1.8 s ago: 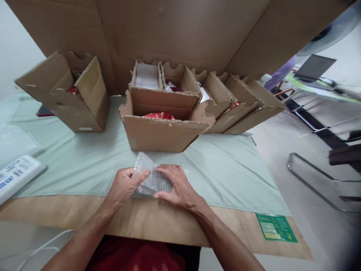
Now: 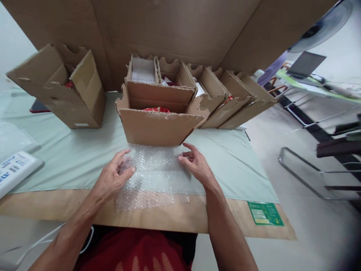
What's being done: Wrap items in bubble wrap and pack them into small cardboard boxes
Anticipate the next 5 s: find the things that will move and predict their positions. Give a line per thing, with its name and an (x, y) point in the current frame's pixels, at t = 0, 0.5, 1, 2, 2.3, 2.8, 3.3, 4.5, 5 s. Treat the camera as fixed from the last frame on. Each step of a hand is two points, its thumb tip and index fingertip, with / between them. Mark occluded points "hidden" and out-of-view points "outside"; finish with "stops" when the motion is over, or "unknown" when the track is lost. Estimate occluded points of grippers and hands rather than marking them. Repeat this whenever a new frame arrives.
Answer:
left hand: (134, 167)/(131, 153) (130, 168)/(132, 160) (141, 176)/(138, 161) (144, 177)/(145, 162) (154, 176)/(150, 158) (148, 178)/(145, 160) (154, 188)/(153, 168) (146, 199)/(146, 177) (142, 205)/(144, 178)
right hand: (179, 157)/(181, 146) (184, 163)/(180, 163) (165, 177)/(159, 163) (166, 167)/(159, 156) (156, 175)/(154, 159) (158, 171)/(156, 157) (158, 184)/(153, 170) (179, 195)/(172, 188) (170, 184)/(164, 184)

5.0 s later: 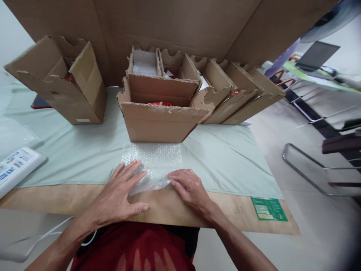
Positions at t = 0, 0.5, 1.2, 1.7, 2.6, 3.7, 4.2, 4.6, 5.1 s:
small bubble wrap sheet: (152, 169) (155, 162) (152, 166) (151, 165) (153, 169) (152, 194) (150, 173) (149, 171) (148, 169)
left hand: (145, 201)/(146, 173) (134, 168)/(135, 168) (126, 171)/(127, 162) (123, 167)/(120, 157) (131, 166)/(127, 169) (153, 165)/(158, 157) (141, 196)/(148, 187) (142, 180)/(144, 167) (140, 182)/(145, 178)
right hand: (172, 180)/(166, 180) (179, 170)/(175, 159) (178, 163)/(178, 167) (176, 158)/(178, 152) (181, 159)/(180, 155) (158, 223)/(153, 204) (166, 201)/(160, 183) (163, 196)/(151, 187) (160, 178)/(154, 175)

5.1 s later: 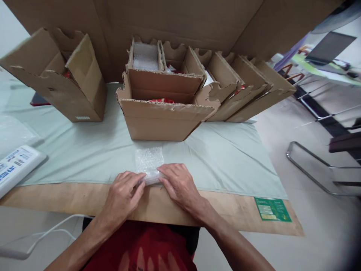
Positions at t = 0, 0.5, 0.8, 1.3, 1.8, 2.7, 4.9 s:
small bubble wrap sheet: (150, 169) (149, 175) (147, 172) (151, 169) (167, 178) (216, 92) (162, 148)
small cardboard box with red packets: (162, 111) (162, 111) (162, 111) (162, 111) (162, 111) (168, 106) (149, 140)
left hand: (142, 181)/(147, 177) (143, 182)/(146, 177) (140, 170)/(141, 164) (150, 175)/(153, 168) (162, 178)/(166, 172) (137, 127)/(149, 122) (116, 154)/(111, 141)
right hand: (162, 178)/(156, 175) (159, 178)/(152, 175) (156, 177)/(150, 172) (156, 179)/(152, 175) (168, 178)/(166, 175) (220, 91)/(216, 86) (183, 163)/(184, 153)

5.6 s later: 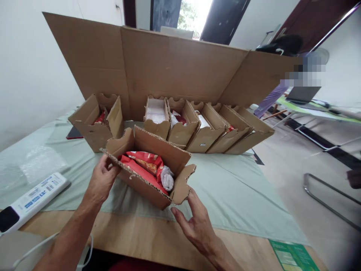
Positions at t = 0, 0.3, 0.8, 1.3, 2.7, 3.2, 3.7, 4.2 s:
small cardboard box with red packets: (149, 169) (147, 169) (140, 151) (141, 148) (124, 117) stops
small cardboard box with red and white packets: (100, 123) (100, 123) (100, 123) (100, 123) (100, 123) (100, 123) (95, 124) (92, 156)
left hand: (124, 163)/(121, 151) (134, 182)/(118, 164) (136, 174)/(129, 157) (131, 178)/(126, 159) (130, 197)/(135, 185) (131, 197)/(134, 185) (128, 198)/(134, 187) (106, 237)/(111, 231)
right hand: (176, 206)/(177, 186) (168, 194)/(170, 175) (150, 176)/(154, 168) (149, 177)/(155, 175) (121, 153)/(116, 140) (110, 143)/(103, 128) (99, 130)/(97, 131) (127, 166)/(126, 166)

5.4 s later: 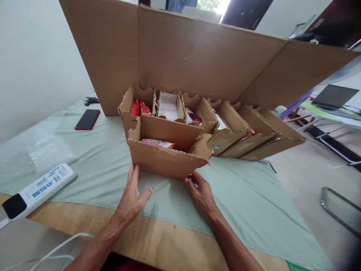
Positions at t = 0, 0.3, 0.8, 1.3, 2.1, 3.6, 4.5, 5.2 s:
long bubble wrap sheet: (51, 153) (51, 153) (51, 153) (51, 153) (167, 209) (171, 218) (157, 210) (170, 216)
left hand: (148, 184)/(139, 163) (144, 200)/(147, 183) (141, 204)/(147, 192) (141, 204)/(148, 188) (137, 206)/(137, 207) (149, 214)/(143, 197) (140, 184)/(137, 199) (139, 192)/(128, 205)
right hand: (187, 177)/(185, 171) (184, 182)/(184, 190) (106, 177)/(96, 176) (69, 157)/(64, 153) (187, 198)/(188, 197) (196, 202)/(192, 204) (200, 202)/(191, 199) (215, 191)/(213, 188)

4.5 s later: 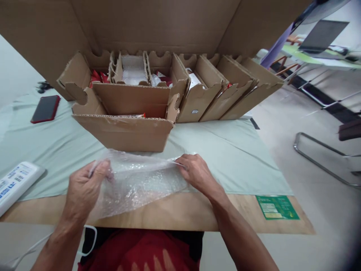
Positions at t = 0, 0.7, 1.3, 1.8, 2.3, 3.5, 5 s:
long bubble wrap sheet: (141, 182) (152, 184) (149, 186) (149, 186) (151, 185) (149, 186) (142, 187)
left hand: (107, 162)/(109, 177) (114, 170)/(106, 184) (106, 167)/(97, 180) (104, 166)/(97, 179) (104, 166)/(99, 177) (133, 182)/(133, 169) (137, 209)/(145, 194)
right hand: (180, 166)/(173, 166) (194, 153)/(193, 152) (192, 152)/(193, 153) (194, 158)/(191, 155) (195, 148)/(195, 146) (190, 169)/(184, 162) (184, 214)/(178, 204)

